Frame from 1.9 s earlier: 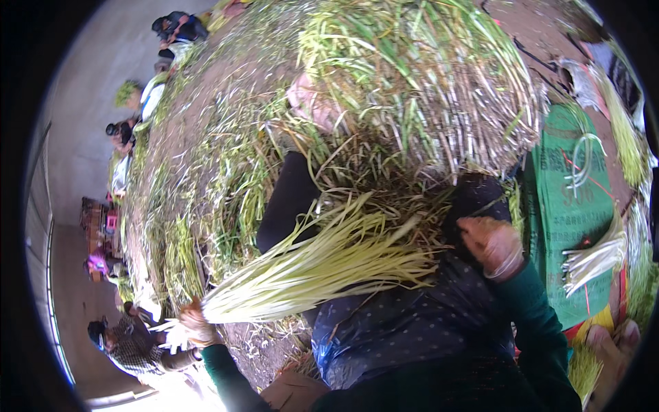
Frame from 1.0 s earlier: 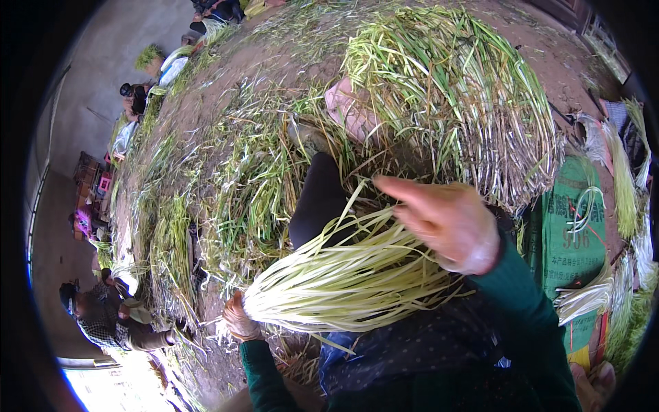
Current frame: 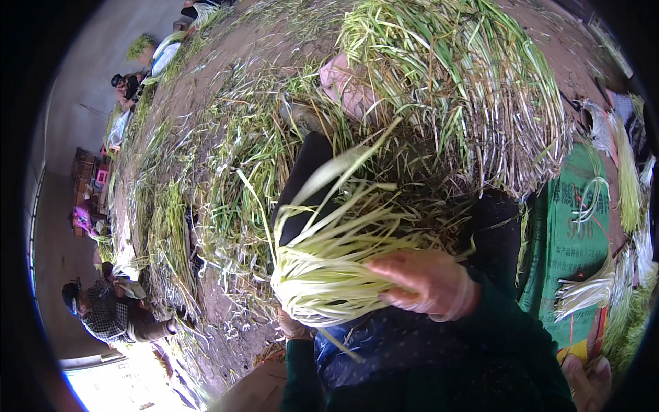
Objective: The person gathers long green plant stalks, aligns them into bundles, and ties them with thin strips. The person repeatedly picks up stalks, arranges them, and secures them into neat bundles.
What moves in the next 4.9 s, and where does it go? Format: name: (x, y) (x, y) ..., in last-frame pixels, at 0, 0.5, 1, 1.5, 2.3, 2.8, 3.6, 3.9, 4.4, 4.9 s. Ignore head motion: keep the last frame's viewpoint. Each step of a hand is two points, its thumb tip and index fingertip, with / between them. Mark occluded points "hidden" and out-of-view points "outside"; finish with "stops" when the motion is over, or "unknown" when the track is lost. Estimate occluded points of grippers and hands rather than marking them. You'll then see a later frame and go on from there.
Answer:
bundle of pale yellow-green stalks: (319, 276) (344, 255) (336, 264) (325, 273) (321, 274) (320, 272) (311, 275) (314, 276) (309, 278) (305, 280)
left hand: (280, 298)/(291, 285) (300, 304)/(291, 296) (299, 310)/(290, 301) (279, 304)/(281, 298) (284, 303)/(284, 296) (290, 305)/(287, 296) (270, 310)/(274, 302) stops
right hand: (385, 298)/(370, 260) (445, 214)/(440, 198) (399, 254)/(391, 220) (443, 215)/(438, 203) (371, 248)/(350, 229) (395, 211)/(392, 214) (380, 270)/(379, 261) (421, 216)/(418, 211) (429, 267)/(427, 256) (401, 273)/(399, 259)

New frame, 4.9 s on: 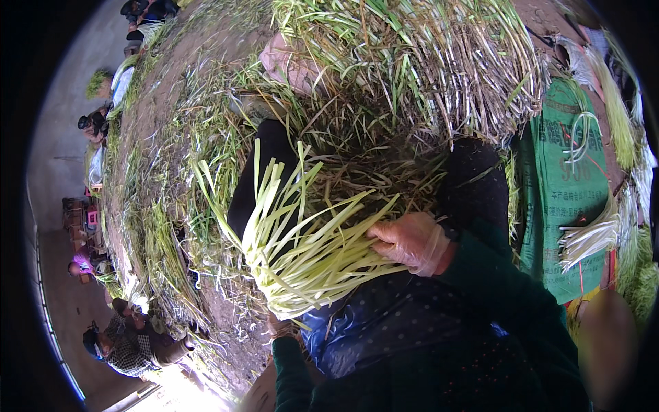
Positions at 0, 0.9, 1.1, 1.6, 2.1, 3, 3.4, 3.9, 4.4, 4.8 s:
bundle of pale yellow-green stalks: (295, 266) (293, 271) (294, 273) (270, 278) (267, 281) (181, 228) (233, 126) outside (350, 24) (369, 37)
left hand: (272, 305)/(273, 296) (260, 311)/(258, 308) (257, 313)/(261, 308) (221, 321)/(221, 313) (212, 323)/(216, 314) (99, 270)/(111, 266) (151, 156)/(147, 157) (324, 217)/(303, 188) (407, 160)/(421, 126) (407, 132)/(424, 125)
right hand: (376, 248)/(372, 233) (395, 239)/(406, 236) (436, 175)/(433, 185) (419, 185)/(417, 180) (405, 224)/(404, 222) (378, 234)/(364, 232) (217, 204)/(213, 156) outside (310, 5)/(300, 14) (362, 30)/(351, 38)

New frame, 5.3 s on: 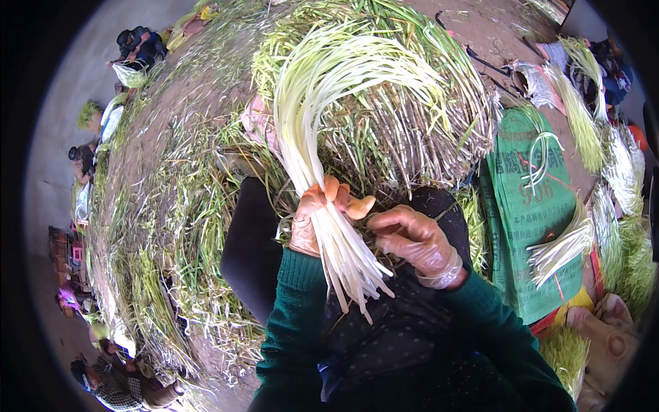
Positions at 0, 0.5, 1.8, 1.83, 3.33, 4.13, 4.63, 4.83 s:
bundle of pale yellow-green stalks: (299, 129) (297, 138) (321, 145) (319, 145) (332, 148) (338, 153) stops
left hand: (322, 192)/(324, 202) (328, 197)/(336, 197) (353, 208)/(366, 203) (352, 207)/(366, 202) (348, 219)/(374, 218) (364, 224)/(384, 221) (362, 223)/(387, 223) (361, 229)/(381, 223)
right hand: (378, 244)/(373, 225) (446, 244)/(444, 234) (408, 213)/(405, 213) (406, 211)/(402, 212) (335, 150)/(341, 154) (357, 150)/(359, 155) (370, 164)/(371, 166) (372, 196)/(374, 200)

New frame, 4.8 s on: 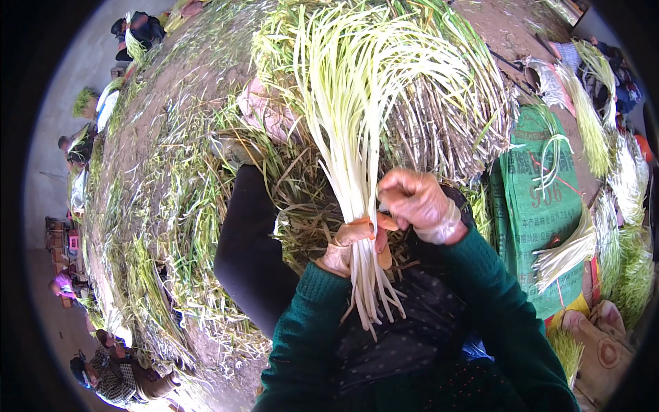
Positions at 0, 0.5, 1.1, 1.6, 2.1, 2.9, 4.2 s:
bundle of pale yellow-green stalks: (350, 149) (349, 151) (351, 153) (356, 153) (360, 156) (366, 156) (316, 139)
left hand: (369, 232)/(390, 225) (375, 234)/(394, 232) (371, 241)/(392, 236) (377, 244)/(395, 239) (377, 242)/(397, 239) (387, 241)/(400, 238) (345, 197)/(357, 196)
right hand: (383, 197)/(386, 203) (365, 164)/(368, 155) (366, 140)/(372, 140) (369, 165)/(380, 165) (388, 159)/(387, 156) (418, 137)/(419, 130) (529, 240)/(524, 214)

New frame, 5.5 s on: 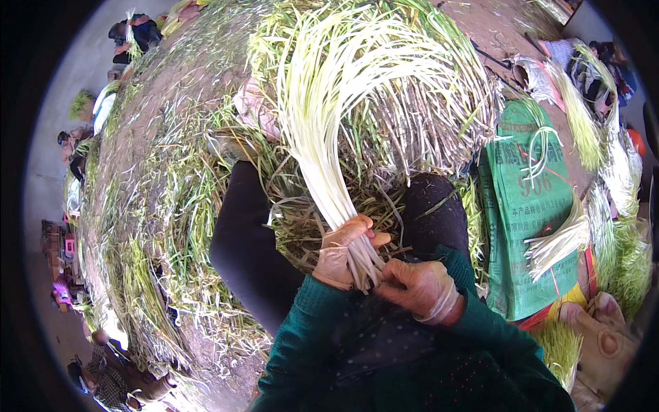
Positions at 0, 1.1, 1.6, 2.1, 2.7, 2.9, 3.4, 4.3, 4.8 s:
bundle of pale yellow-green stalks: (314, 142) (331, 155) (338, 157) (341, 158) (339, 159) (338, 158) (335, 156) (321, 160) (311, 152)
left hand: (360, 224)/(366, 220) (374, 238)/(377, 229) (382, 242)/(380, 230) (383, 244)/(381, 230) (382, 240)/(372, 228) (379, 242)/(373, 230) (378, 241)/(374, 224) (353, 239)/(360, 238) (342, 229)/(350, 233)
right hand: (380, 289)/(391, 280) (401, 255)/(403, 254) (354, 184)/(355, 186) (416, 286)/(418, 285) (362, 206)/(365, 205) (412, 242)/(414, 243) (366, 242)/(370, 225) (422, 364)/(415, 361) (413, 250)/(414, 235)

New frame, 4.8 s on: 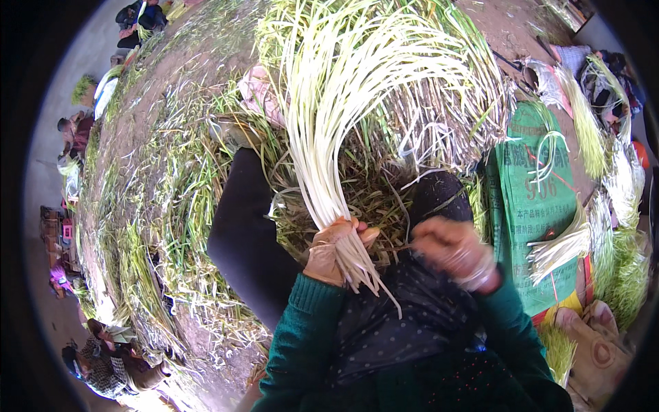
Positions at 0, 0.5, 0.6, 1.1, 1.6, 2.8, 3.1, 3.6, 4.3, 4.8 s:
bundle of pale yellow-green stalks: (316, 142) (316, 146) (320, 146) (325, 150) (329, 150) (325, 151) (319, 148) (322, 149) (325, 152) (330, 157)
left hand: (346, 223)/(354, 227) (348, 228)/(356, 219) (355, 231)/(361, 220) (360, 240)/(365, 223) (368, 235)/(368, 220) (369, 234)/(370, 216) (356, 233)/(363, 212) (354, 238)/(365, 212) (359, 234)/(369, 214) (374, 237)/(374, 217)
right hand: (419, 248)/(421, 233) (384, 286)/(388, 296) (383, 286)/(387, 294) (381, 285)/(385, 287) (378, 286)/(384, 294) (378, 290)/(383, 291) (382, 291)/(385, 301) (398, 270)/(398, 274) (385, 261)/(386, 262) (379, 267)/(383, 268)

